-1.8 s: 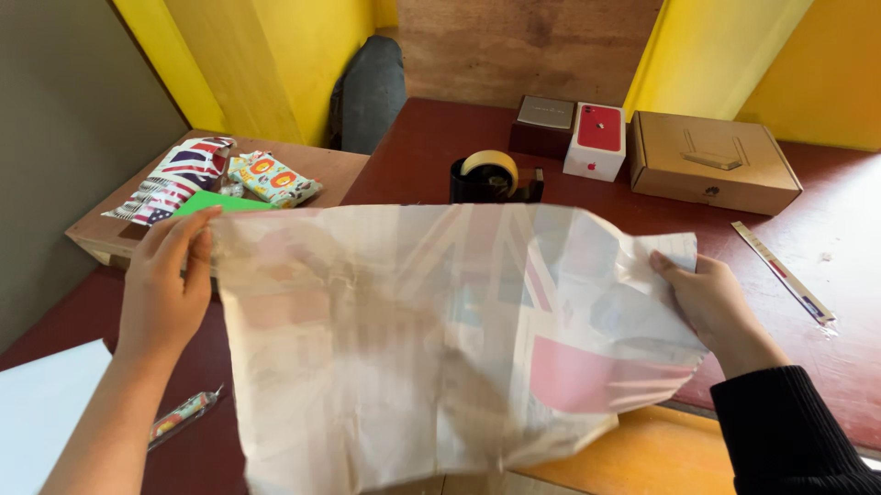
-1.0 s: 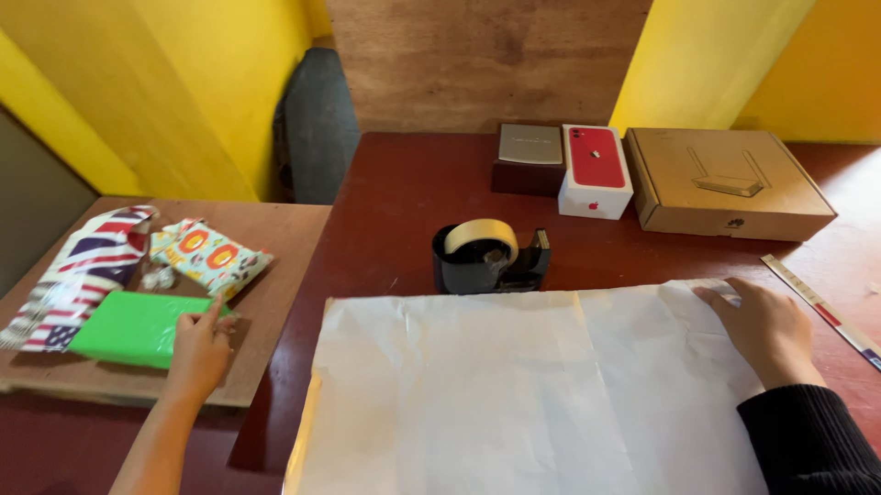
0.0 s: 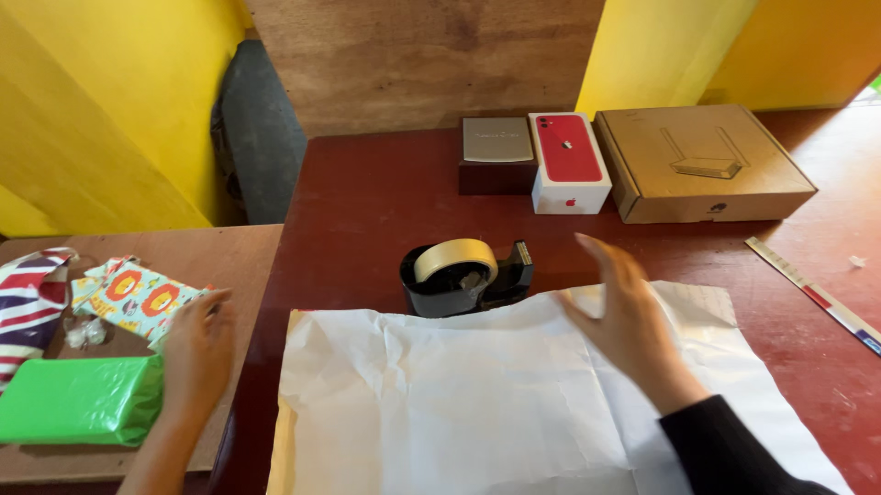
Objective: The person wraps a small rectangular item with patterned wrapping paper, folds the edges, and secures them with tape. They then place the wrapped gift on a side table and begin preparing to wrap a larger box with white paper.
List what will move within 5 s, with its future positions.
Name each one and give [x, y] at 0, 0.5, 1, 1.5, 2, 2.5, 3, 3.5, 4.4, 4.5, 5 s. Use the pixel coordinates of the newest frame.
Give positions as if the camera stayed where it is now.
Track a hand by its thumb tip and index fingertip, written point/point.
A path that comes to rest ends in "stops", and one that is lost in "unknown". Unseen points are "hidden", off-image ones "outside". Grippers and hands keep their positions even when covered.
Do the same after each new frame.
wrapping paper sheet with flag print and white back: [530, 419] [523, 421] [514, 397] [496, 378] [456, 330] [455, 320] [488, 344] [470, 340] [496, 328] [503, 325] [530, 312]
black tape dispenser: [464, 279] [457, 284] [451, 247] [442, 239] [411, 201] stops
left hand: [227, 306]/[219, 291] [386, 478]/[380, 395] [369, 436]/[368, 362] [364, 416]/[365, 346] [345, 367]/[344, 307] [339, 359]/[342, 298] [355, 355]/[349, 303] [351, 355]/[347, 302] [343, 347]/[341, 307] [343, 346]/[341, 307] [332, 344]/[334, 306]
right hand: [561, 301]/[589, 242] [494, 293]/[514, 249] [482, 260]/[516, 208] [466, 264]/[495, 218] [429, 232]/[467, 198] [439, 248]/[474, 201] [577, 287]/[600, 246] [462, 372]/[473, 312] [534, 322]/[536, 282] stops

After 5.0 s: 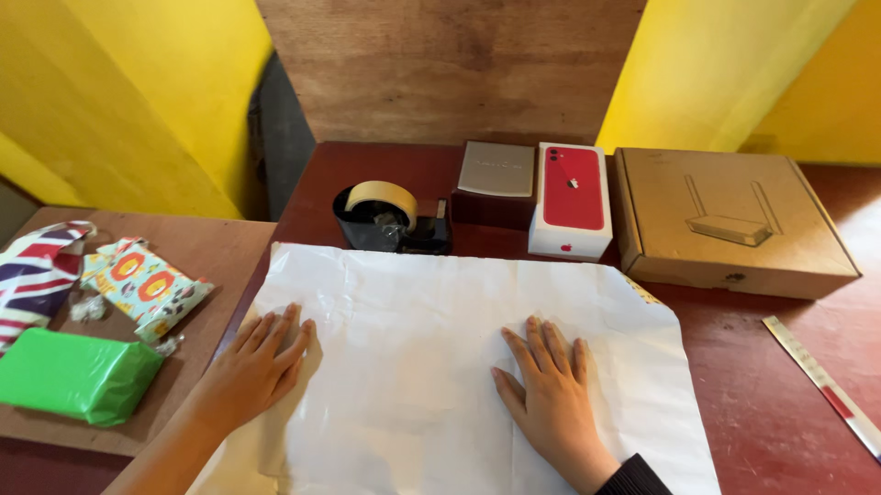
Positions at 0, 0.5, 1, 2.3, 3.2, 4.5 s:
brown cardboard router box: [730, 220] [730, 220] [730, 220] [751, 224] [756, 225] [797, 290]
left hand: [294, 361]/[301, 322] [440, 369]/[419, 325] [451, 373]/[424, 324] stops
right hand: [498, 375]/[510, 330] [516, 375]/[542, 313] [516, 252]/[561, 211] [649, 255]/[675, 240] [691, 269]/[676, 243] [669, 355]/[692, 304]

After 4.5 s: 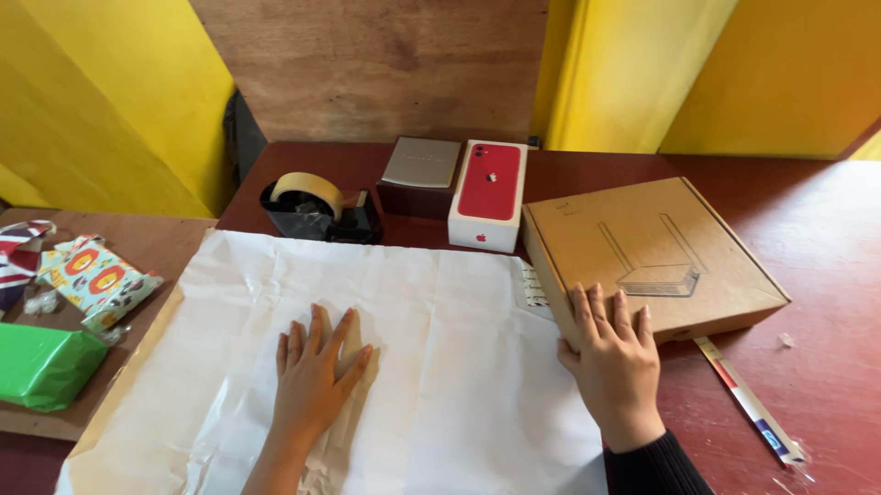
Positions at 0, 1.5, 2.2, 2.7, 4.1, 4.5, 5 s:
wrapping paper sheet with flag print and white back: [351, 371] [351, 371] [351, 371] [351, 371] [414, 386] [402, 381] [398, 384]
brown cardboard router box: [650, 264] [671, 270] [355, 379] [333, 419] [341, 414] [323, 416] [327, 422]
left hand: [368, 352]/[350, 311] [609, 295]/[589, 296] [252, 360]/[279, 354] [245, 398]/[257, 360] [301, 426]/[301, 374] [217, 423]/[232, 355] [213, 323]/[240, 291]
right hand: [564, 333]/[579, 284] [611, 342]/[615, 319] [472, 436]/[494, 353] [467, 416]/[475, 380] [415, 452]/[405, 394] [395, 449]/[402, 385] [368, 423]/[372, 354]

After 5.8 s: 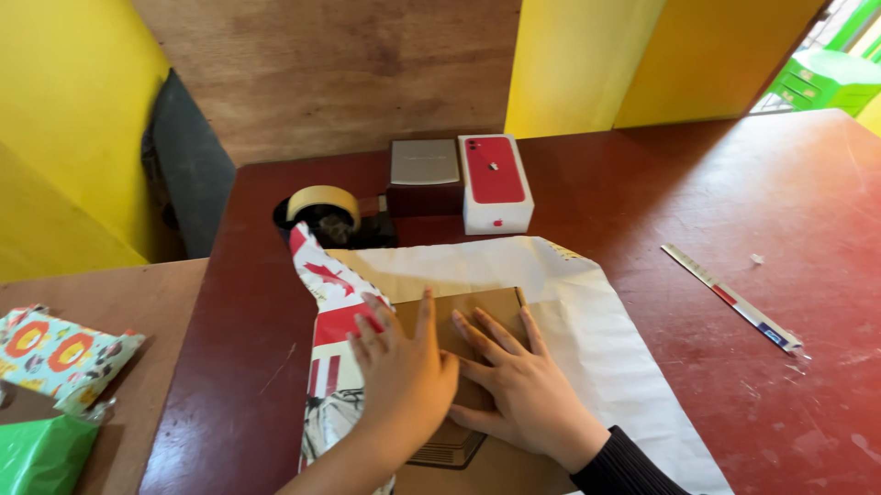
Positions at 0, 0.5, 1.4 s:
wrapping paper sheet with flag print and white back: [502, 368] [423, 387] [388, 385]
brown cardboard router box: [454, 399] [440, 408] [584, 327]
left hand: [445, 352]/[424, 284] [213, 367]/[186, 320] [323, 469]/[313, 410]
right hand: [450, 412]/[451, 356] [454, 416]/[451, 355] [506, 402]/[475, 330]

